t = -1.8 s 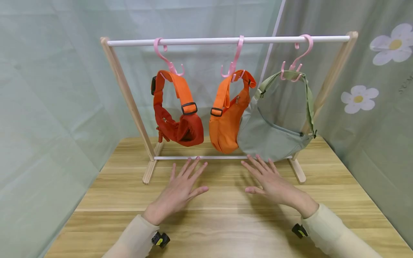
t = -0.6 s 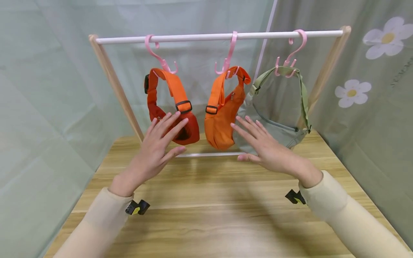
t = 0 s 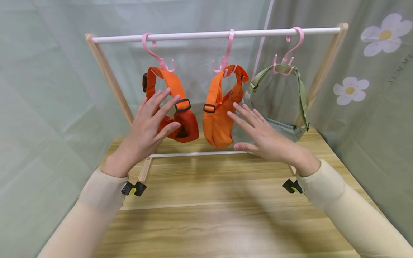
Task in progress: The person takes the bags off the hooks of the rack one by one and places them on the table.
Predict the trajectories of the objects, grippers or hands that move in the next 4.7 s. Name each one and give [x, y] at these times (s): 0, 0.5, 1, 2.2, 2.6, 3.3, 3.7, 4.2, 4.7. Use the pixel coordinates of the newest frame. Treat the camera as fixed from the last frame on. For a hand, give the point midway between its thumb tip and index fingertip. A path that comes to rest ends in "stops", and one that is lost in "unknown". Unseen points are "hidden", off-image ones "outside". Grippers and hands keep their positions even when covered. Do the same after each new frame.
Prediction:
dark red waist bag: [180, 125] [180, 125] [180, 125] [180, 125] [179, 128] [185, 122] [184, 122] [188, 133] [193, 137]
left hand: [171, 111] [167, 89] [157, 58] [150, 41] [152, 38] [155, 38] [154, 38] [137, 46] [149, 131]
right hand: [225, 131] [221, 123] [216, 115] [174, 93] [168, 81] [158, 61] [148, 62] [150, 74] [159, 78]

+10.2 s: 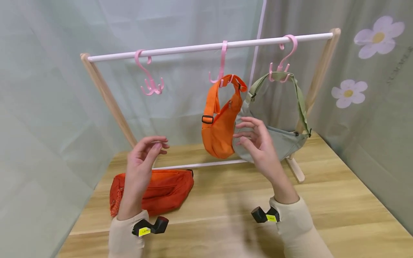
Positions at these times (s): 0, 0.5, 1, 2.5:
left hand: [156, 142] [180, 136] [193, 117] [211, 94]
right hand: [235, 129] [239, 122] [239, 93] [208, 55]

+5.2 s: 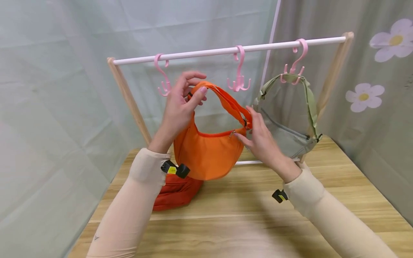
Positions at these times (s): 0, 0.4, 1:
orange crescent bag: [208, 153] [210, 160] [230, 154]
left hand: [198, 82] [192, 91] [181, 123]
right hand: [233, 120] [234, 121] [232, 108]

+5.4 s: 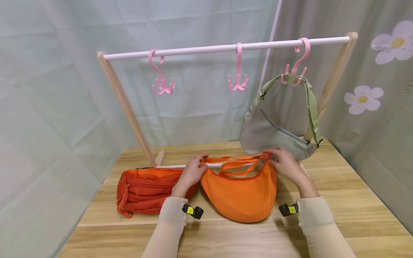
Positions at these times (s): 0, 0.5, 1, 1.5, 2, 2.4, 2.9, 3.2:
left hand: [201, 161] [198, 155] [201, 146] [206, 144] [216, 147] [225, 139] [226, 126] [228, 123]
right hand: [259, 157] [261, 152] [265, 142] [267, 139] [272, 135] [288, 115] [308, 74] [297, 55]

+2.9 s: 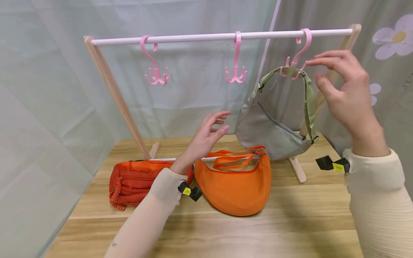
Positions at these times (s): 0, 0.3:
right hand: [309, 68] [299, 48]

